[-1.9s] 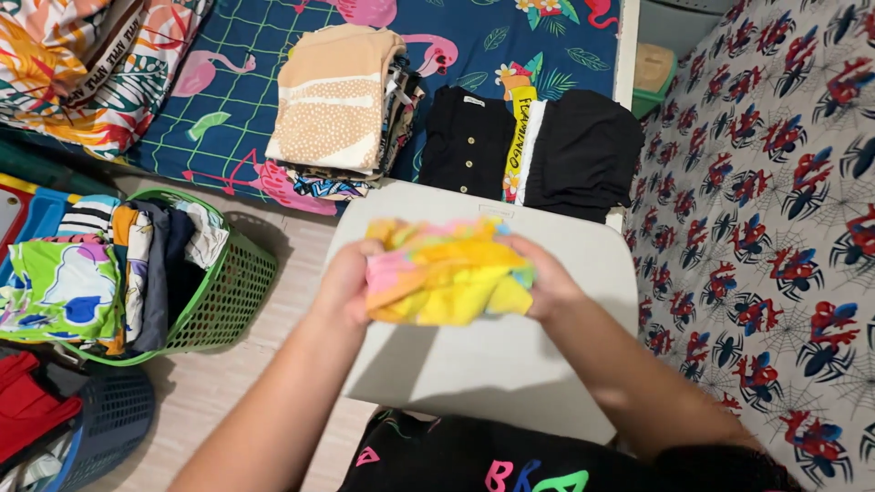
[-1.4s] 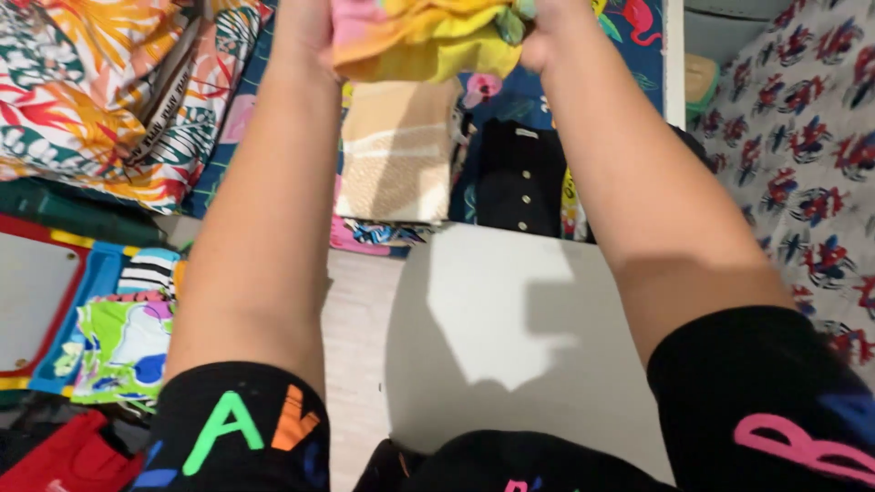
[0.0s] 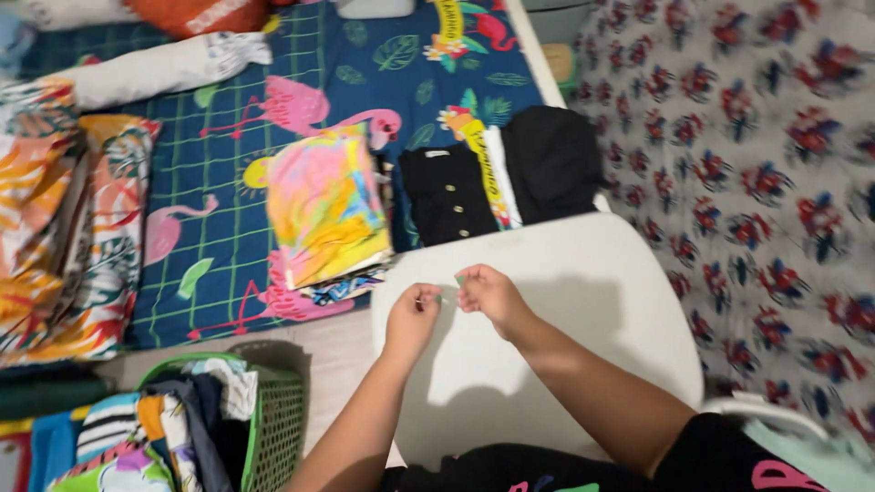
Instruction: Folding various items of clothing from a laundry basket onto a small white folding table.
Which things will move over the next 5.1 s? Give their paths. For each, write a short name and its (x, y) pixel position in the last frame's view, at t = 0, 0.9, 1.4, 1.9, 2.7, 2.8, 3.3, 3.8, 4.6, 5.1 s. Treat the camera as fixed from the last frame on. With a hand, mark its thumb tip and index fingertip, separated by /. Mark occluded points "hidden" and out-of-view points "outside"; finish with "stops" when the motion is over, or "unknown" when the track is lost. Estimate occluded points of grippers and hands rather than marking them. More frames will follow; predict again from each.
tie-dye panda T-shirt: hidden outside outside outside outside outside outside outside (816, 302) (738, 273)
left hand: (435, 301)/(437, 295) (820, 460)/(828, 415) outside outside outside outside outside outside (739, 218)/(754, 194) (702, 267)/(688, 180)
right hand: (466, 280)/(459, 279) (837, 464)/(838, 444) outside outside outside outside outside outside (873, 221)/outside (758, 212)/(797, 212)

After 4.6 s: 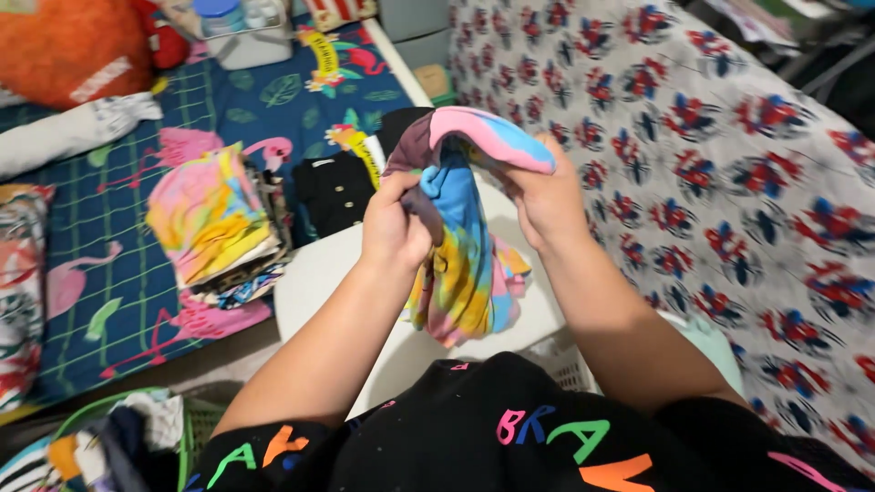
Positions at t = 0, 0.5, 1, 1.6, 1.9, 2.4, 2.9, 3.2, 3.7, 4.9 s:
tie-dye panda T-shirt: (462, 225) (429, 220) (419, 249) (419, 266) (417, 275) (428, 274) (415, 278) (426, 280) (426, 293) (412, 260)
left hand: (416, 179)/(419, 160) (427, 225)/(396, 161) (425, 228)/(400, 176) (424, 251)/(411, 239) (426, 254)/(423, 241) (421, 268)/(407, 251) (339, 248)/(360, 245) (368, 282)/(367, 262) (431, 269)/(426, 262) (196, 204)/(204, 186)
right hand: (502, 163)/(515, 150) (440, 173)/(455, 167) (416, 212)/(421, 174) (432, 234)/(429, 219) (430, 246)/(436, 237) (437, 230)/(449, 234) (484, 272)/(467, 267) (476, 253)/(456, 239) (461, 292)/(418, 263) (555, 194)/(555, 193)

